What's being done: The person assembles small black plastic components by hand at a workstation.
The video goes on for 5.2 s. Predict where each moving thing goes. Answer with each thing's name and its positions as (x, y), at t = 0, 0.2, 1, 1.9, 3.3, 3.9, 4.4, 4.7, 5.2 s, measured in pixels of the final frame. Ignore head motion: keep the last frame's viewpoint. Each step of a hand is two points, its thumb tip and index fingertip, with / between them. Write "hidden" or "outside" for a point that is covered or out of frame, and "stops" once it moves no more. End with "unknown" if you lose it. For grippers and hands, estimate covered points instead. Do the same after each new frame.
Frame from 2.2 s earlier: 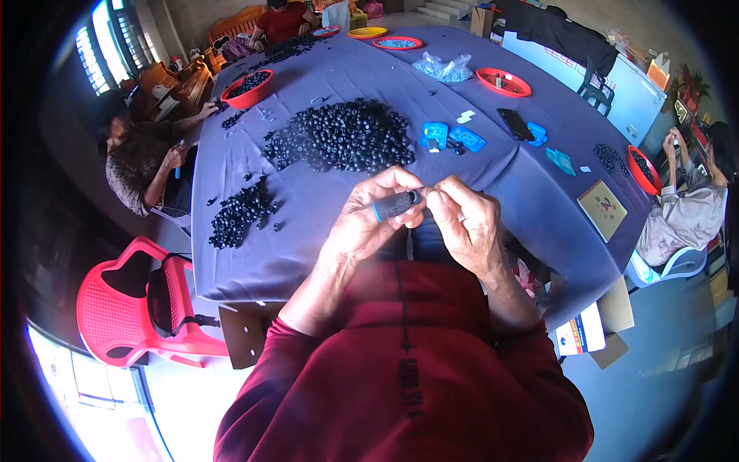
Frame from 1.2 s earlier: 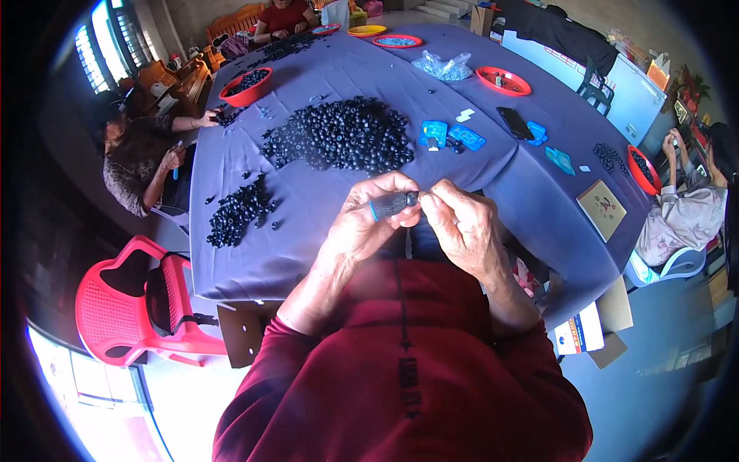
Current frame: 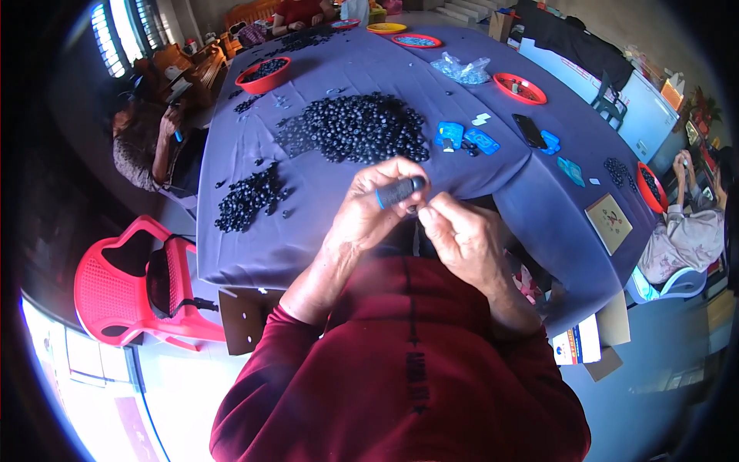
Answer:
small metal blade: (413, 210) (466, 183) (443, 188) (443, 190) (444, 191) (440, 193) (441, 189) (456, 175) (435, 184)
small black plastic part: hidden hidden hidden (415, 181) (424, 190) (431, 195) (415, 187) hidden hidden
left hand: (409, 183)/(420, 181) (307, 149)/(307, 140) (326, 160)/(333, 155) (404, 180)/(420, 178) (407, 193)/(428, 188) (410, 197)/(434, 190) (401, 192)/(421, 187) (295, 168)/(296, 164) (297, 158)/(298, 154)
right hand: (427, 211)/(439, 218) (475, 189)/(468, 198) (449, 191)/(450, 201) (452, 193)/(452, 198) (456, 195)/(453, 200) (444, 196)/(453, 207) (447, 195)/(449, 198) (462, 179)/(461, 194) (441, 186)/(443, 200)

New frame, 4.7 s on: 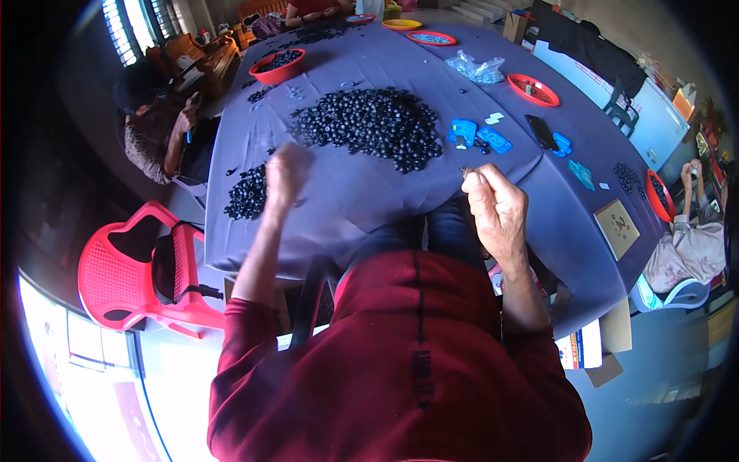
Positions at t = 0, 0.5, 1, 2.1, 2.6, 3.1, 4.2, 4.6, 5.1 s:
small metal blade: (465, 171) (444, 179) (443, 178) (450, 186) (420, 199) (450, 187) (455, 177) (457, 178) (452, 184)
small black plastic part: hidden hidden hidden (440, 189) (424, 169) (422, 185) hidden hidden hidden
small black plastic part: hidden hidden hidden hidden hidden hidden hidden (405, 150) (436, 187)
left hand: (304, 160)/(306, 156) (306, 150)/(307, 147) (350, 150)/(347, 143) (416, 187)/(444, 191) (411, 171)/(431, 169) (403, 183)/(433, 190) (389, 170)/(398, 159) (401, 148)/(407, 144) (415, 192)/(440, 184)
right hand: (471, 175)/(470, 189) (450, 181)/(452, 195) (450, 180)/(451, 192) (458, 190)/(459, 197) (434, 200)/(444, 208) (457, 191)/(456, 192) (465, 180)/(463, 184) (464, 181)/(463, 184) (464, 188)/(462, 191)

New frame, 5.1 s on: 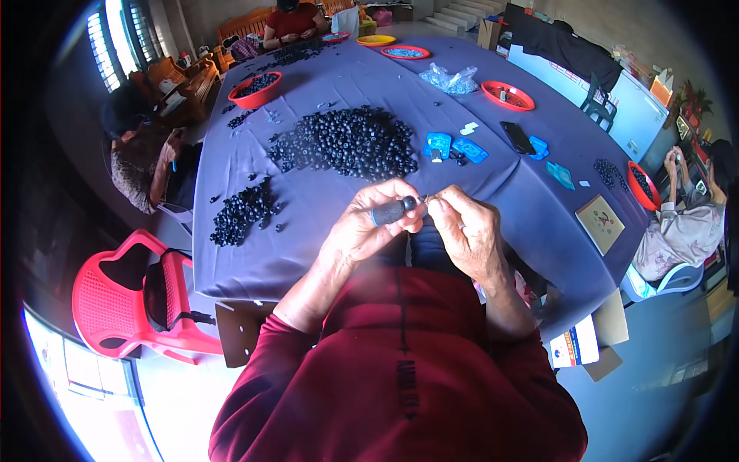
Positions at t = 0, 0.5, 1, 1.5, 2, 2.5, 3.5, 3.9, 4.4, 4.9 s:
small metal blade: (425, 199) (424, 202) (421, 201) (420, 198) (422, 201) (417, 208) (417, 204) (416, 205) (418, 204) (412, 216)
small black plastic part: (409, 203) (415, 207) (413, 206) (412, 203) (389, 190) (398, 203) (407, 207) (406, 207) (393, 202) (398, 217)
left hand: (387, 210)/(413, 199) (403, 211)/(416, 207) (401, 212)/(418, 203) (398, 204)/(415, 195) (375, 194)/(395, 185) (389, 203)/(407, 197) (391, 211)/(412, 202) (390, 211)/(413, 201) (388, 205)/(403, 197) (384, 216)/(407, 211)
right hand: (436, 202)/(436, 205) (431, 204)/(434, 211) (428, 203)/(435, 212) (425, 201)/(433, 213) (430, 204)/(430, 211) (428, 209)/(426, 212) (421, 209)/(430, 218) (420, 209)/(429, 217) (427, 206)/(428, 210) (421, 217)/(421, 220)

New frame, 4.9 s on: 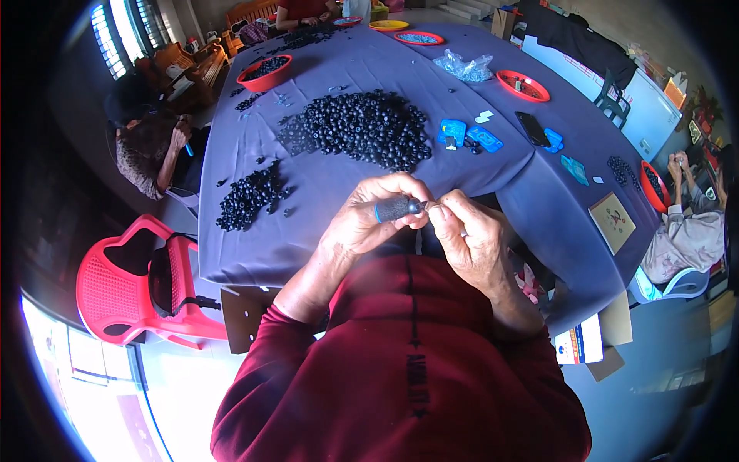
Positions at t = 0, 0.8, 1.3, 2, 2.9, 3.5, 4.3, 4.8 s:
small metal blade: (428, 206) (418, 209) (453, 176) (451, 177) (450, 170) (436, 191) stops
left hand: (399, 205)/(423, 201) (399, 201)/(421, 196) (252, 167)/(253, 162) (385, 175)/(383, 162) (389, 166)/(389, 158) (412, 200)/(426, 194) (418, 203)/(428, 195) (418, 202)/(426, 194)
right hand: (437, 207)/(437, 211) (424, 212)/(434, 217) (460, 182)/(461, 190) (458, 180)/(460, 187) (454, 175)/(458, 183) (445, 193)/(448, 201) (439, 197)/(446, 204) (435, 197)/(449, 205)

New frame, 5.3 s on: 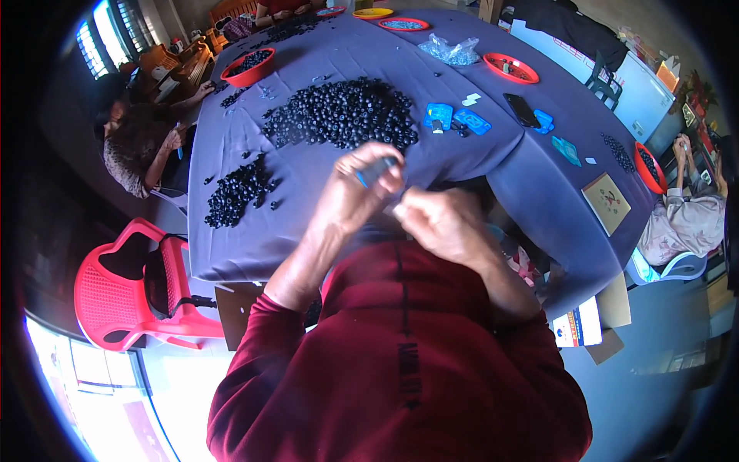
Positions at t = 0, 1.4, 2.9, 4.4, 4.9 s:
small metal blade: (393, 209) (442, 153) (433, 169) (430, 183) (427, 184)
small black plastic part: hidden hidden (406, 168) (415, 189) (416, 188)
left hand: (384, 165)/(394, 162) (239, 168)/(235, 162) (387, 171)/(414, 161) (387, 183)/(423, 183) (397, 183)/(421, 187)
right hand: (406, 200)/(423, 207) (451, 157)/(454, 166) (441, 171)/(440, 180) (438, 184)/(445, 191) (431, 186)/(451, 196)

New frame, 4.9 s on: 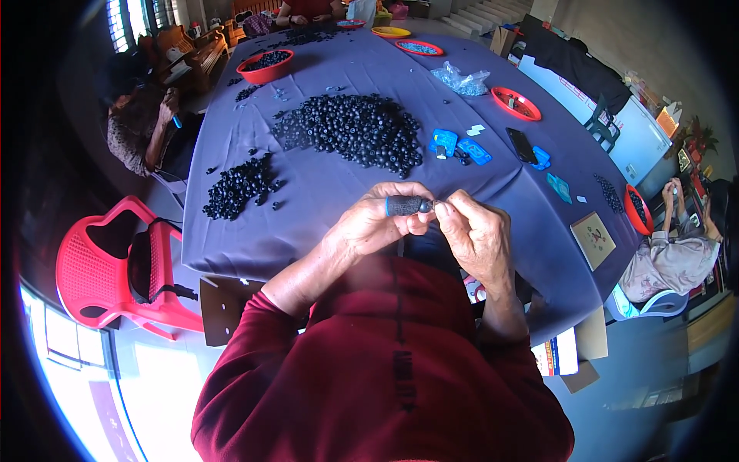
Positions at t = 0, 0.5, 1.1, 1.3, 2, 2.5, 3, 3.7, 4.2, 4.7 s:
small metal blade: (435, 203) (431, 207) (430, 205) (432, 203) (429, 203) (413, 215) (429, 204) (407, 216) (471, 176) (470, 172)
small black plastic part: (425, 206) (413, 196) (419, 203) (419, 203) (418, 201) (409, 195) (417, 202) (408, 195) hidden hidden
left hand: (409, 199)/(429, 205) (398, 194)/(419, 197) (407, 203)/(423, 209) (408, 203)/(422, 209) (410, 204)/(421, 208) (396, 191)/(412, 200) (413, 208)/(416, 209) (395, 191)/(412, 198) (258, 158)/(255, 158) (339, 167)/(339, 157)
right hand: (439, 206)/(455, 217) (441, 207)/(448, 217) (436, 208)/(444, 215) (436, 207)/(441, 215) (435, 208)/(440, 215) (423, 216)/(428, 219) (432, 207)/(443, 221) (418, 216)/(423, 218) (474, 179)/(471, 192) (480, 176)/(473, 187)

